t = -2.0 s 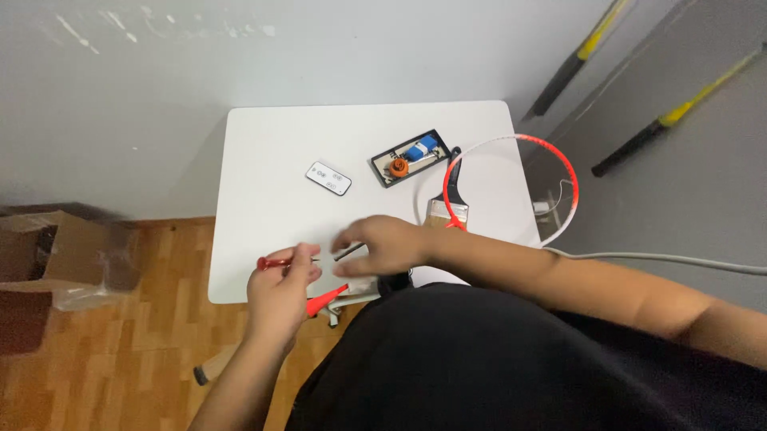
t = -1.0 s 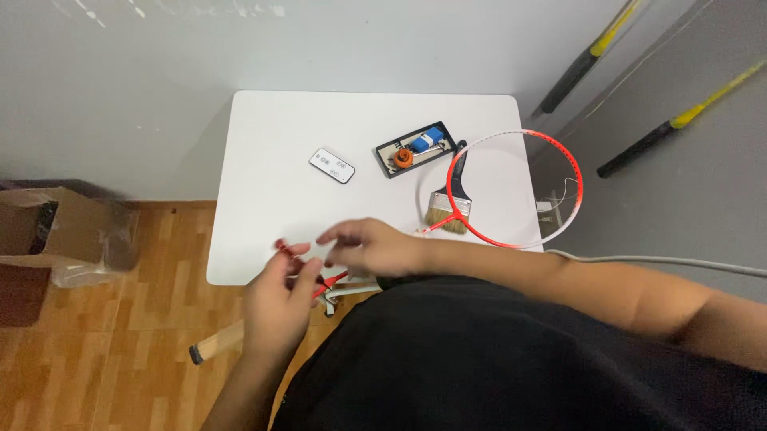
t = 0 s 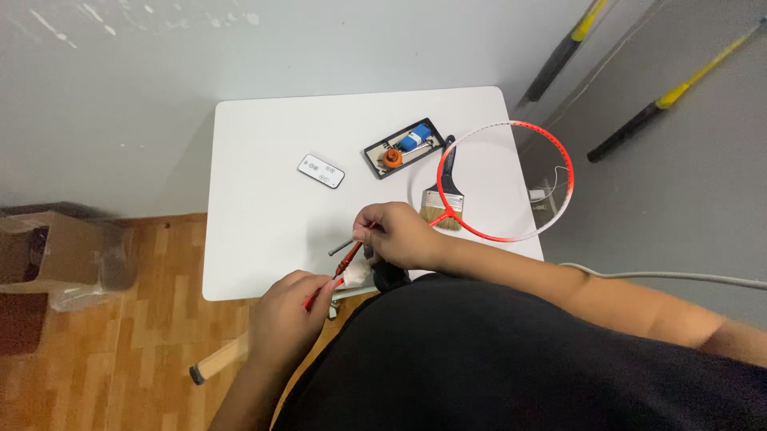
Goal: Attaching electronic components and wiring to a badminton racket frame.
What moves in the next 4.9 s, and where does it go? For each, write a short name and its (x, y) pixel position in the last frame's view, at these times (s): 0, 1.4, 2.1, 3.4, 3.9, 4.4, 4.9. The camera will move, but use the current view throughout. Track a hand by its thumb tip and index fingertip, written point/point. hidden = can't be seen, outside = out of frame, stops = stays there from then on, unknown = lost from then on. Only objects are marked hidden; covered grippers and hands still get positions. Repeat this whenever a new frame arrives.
red precision screwdriver: (351, 253) (347, 251) (348, 253) (474, 194) (460, 228) (451, 241) (450, 243)
left hand: (333, 284)/(329, 283) (336, 286)/(333, 289) (334, 286)/(331, 290) (408, 242)/(399, 220) (436, 215)/(432, 206) stops
right hand: (352, 236)/(357, 241) (345, 227)/(351, 229) (340, 233)/(361, 236) (487, 202)/(478, 192) (465, 234)/(454, 247) (453, 248)/(442, 255) (453, 251)/(443, 259)

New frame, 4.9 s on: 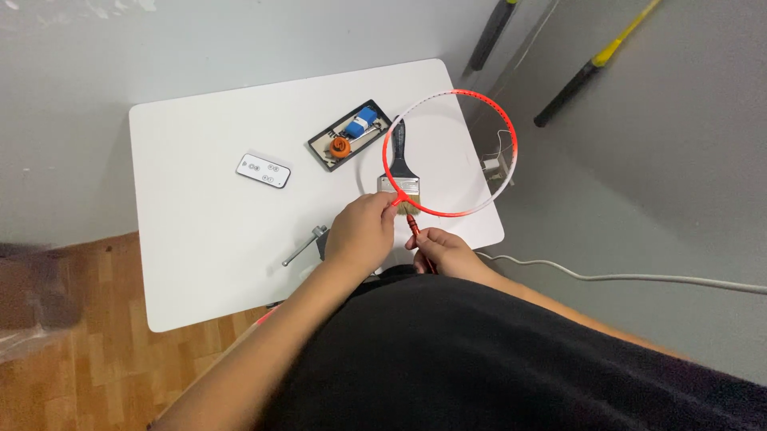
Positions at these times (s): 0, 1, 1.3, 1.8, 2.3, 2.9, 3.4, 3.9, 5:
red precision screwdriver: (415, 230) (419, 216) (417, 217) (421, 222) (332, 135) hidden hidden hidden (330, 148)
blue grip tape roll with white band: (361, 122) (361, 122) (361, 122) (361, 122) (361, 122) (361, 122) (358, 117) (360, 114) (377, 140)
red and white badminton racket: (401, 196) (397, 196) (398, 197) (399, 196) (395, 197) (388, 186) (389, 185) (390, 186) (392, 204)
left hand: (392, 207)/(393, 201) (388, 208)/(387, 203) (389, 210)/(389, 204) (391, 198)/(391, 207) (342, 129)/(342, 135) (340, 130)/(343, 124) (359, 132)/(337, 123) (358, 132)/(341, 122) (347, 143)/(375, 161)
right hand: (419, 238)/(410, 247) (416, 219)/(419, 234) (410, 216)/(413, 236) (420, 200)/(404, 226) (395, 212)/(384, 180) (393, 220)/(375, 195) (397, 222)/(377, 200) (400, 221)/(379, 199) (394, 151)/(386, 115)

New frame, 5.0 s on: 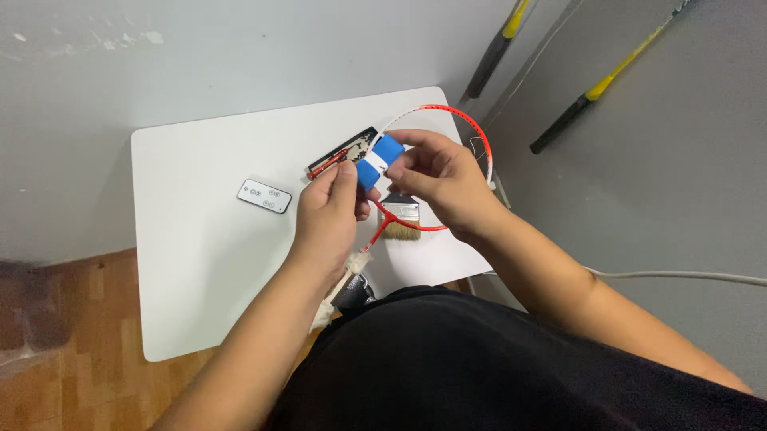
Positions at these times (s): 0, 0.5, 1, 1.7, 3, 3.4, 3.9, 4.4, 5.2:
blue grip tape roll with white band: (378, 162) (393, 171) (380, 196) (385, 186) (391, 186) (349, 145) (361, 150) stops
orange tape roll: (344, 172) (344, 172) (344, 172) (344, 172) (344, 172) (344, 172) (344, 172) (341, 167) (365, 143)
left hand: (348, 164)/(375, 182) (374, 182)/(384, 185) (368, 207)/(388, 206) (355, 182)/(380, 176) (370, 187)/(375, 177) (339, 147)/(338, 143) (343, 149)/(346, 145) (345, 171)/(335, 163) (364, 140)/(363, 141)
right hand: (394, 172)/(387, 137) (396, 185)/(394, 137) (393, 201)/(383, 165) (397, 198)/(387, 151) (419, 187)/(399, 158) (413, 216)/(399, 204) stops

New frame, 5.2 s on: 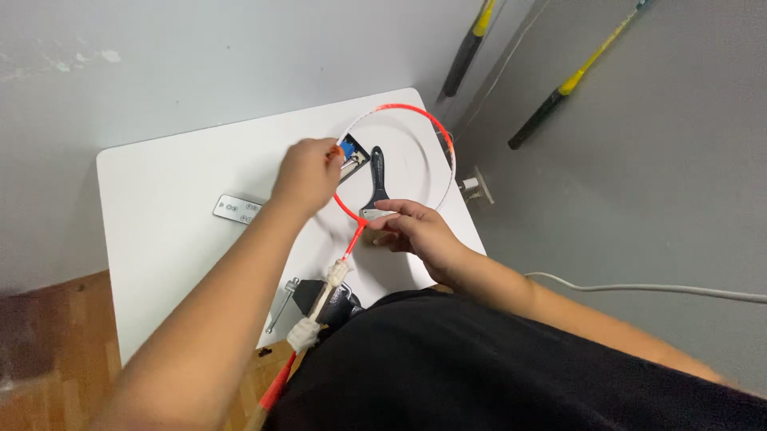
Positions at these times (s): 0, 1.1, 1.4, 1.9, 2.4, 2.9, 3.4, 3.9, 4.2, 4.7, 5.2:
orange tape roll: (337, 152) (375, 103) (399, 126) (472, 148) (458, 147) (445, 216) (427, 216) (315, 199) (300, 208) (309, 215) (307, 194)
small metal clippers: (351, 165) (351, 165) (351, 165) (351, 165) (351, 165) (351, 165) (351, 165) (351, 165) (354, 170) (358, 179) (364, 189)
black rectangular tray: (345, 162) (345, 162) (345, 162) (345, 162) (345, 162) (345, 162) (345, 162) (345, 162) (345, 162) (323, 190) (322, 185)
red and white badminton racket: (362, 223) (361, 226) (355, 231) (355, 231) (351, 232) (348, 227) (347, 229) (347, 239) stops
left hand: (335, 149)/(334, 150) (369, 110)/(369, 107) (401, 137)/(399, 114) (429, 231)/(413, 196) (411, 235)/(409, 239) (408, 229)/(408, 228) (407, 232)/(409, 213) (335, 204)/(323, 185) (308, 209)/(293, 200) (319, 217)/(309, 207) (317, 196)/(302, 183)
right hand: (393, 219)/(378, 207) (392, 222)/(375, 211) (415, 181)/(411, 180) (451, 146)/(467, 133) (447, 140)/(447, 140) (456, 209)/(444, 206) (436, 206)/(431, 210) (364, 182)/(363, 180) (334, 194)/(322, 180) (338, 213)/(333, 195) (370, 196)/(373, 189)

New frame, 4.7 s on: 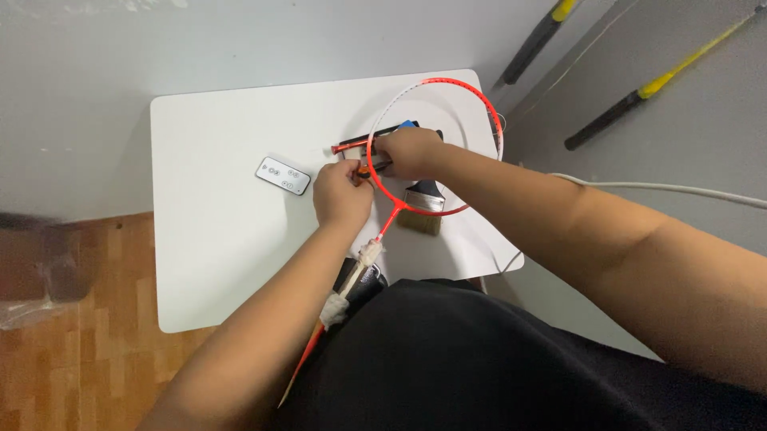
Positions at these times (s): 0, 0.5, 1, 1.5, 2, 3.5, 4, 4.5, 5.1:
orange tape roll: (360, 175) (361, 153) (369, 142) stops
small metal clippers: (407, 148) (418, 154) (429, 211) (407, 198) (403, 196) hidden hidden hidden hidden
red and white badminton racket: (399, 206) (399, 206) (394, 190) (395, 191) (395, 195) (388, 195) (379, 203) stops
left hand: (369, 179)/(360, 167) (369, 157)/(357, 142) (377, 184)/(368, 171) (386, 204)/(388, 197) (386, 206)/(388, 201) (384, 208)/(385, 204) (381, 209)/(378, 222) stops
right hand: (387, 178)/(383, 159) (426, 161)/(429, 155) (441, 216)/(440, 207) (414, 206)/(419, 204) (408, 197)/(421, 199) (395, 206)/(409, 200) (386, 207)/(389, 193) (376, 190)/(372, 178) (388, 208)/(390, 198)

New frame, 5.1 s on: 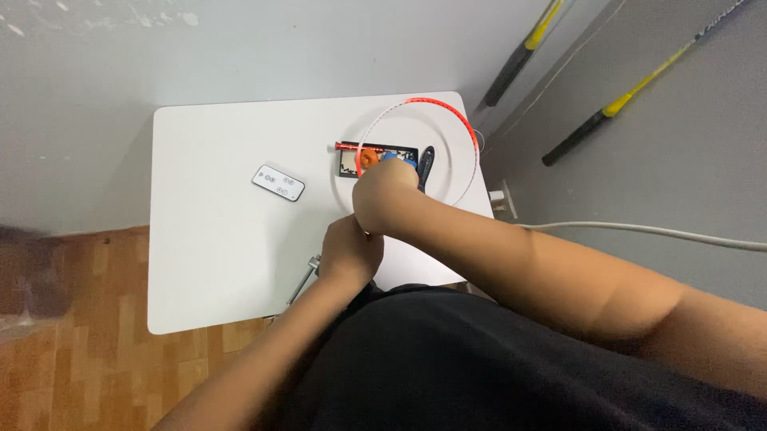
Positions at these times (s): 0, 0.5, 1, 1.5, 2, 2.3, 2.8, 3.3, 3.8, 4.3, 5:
small metal clippers: hidden hidden (388, 219) (406, 213) (398, 212) (398, 214) (400, 216) (391, 214) (390, 214) (388, 214) hidden
left hand: (374, 224)/(373, 235) (379, 222)/(379, 218) (380, 221)/(379, 215) (378, 220)/(376, 216) (380, 223)/(379, 222) (380, 224)/(379, 223) (380, 223)/(379, 222) (380, 224)/(378, 225) (378, 224)/(377, 222) (377, 222)/(376, 222) (375, 227)/(375, 230)
right hand: (384, 222)/(386, 213) (400, 232)/(409, 228) (395, 220)/(397, 230) (412, 216)/(415, 224) (398, 219)/(418, 215) (410, 213)/(420, 215) (408, 215)/(413, 218) (390, 225)/(409, 217) (403, 215)/(406, 211) (398, 223)/(402, 224) (389, 217)/(391, 212)

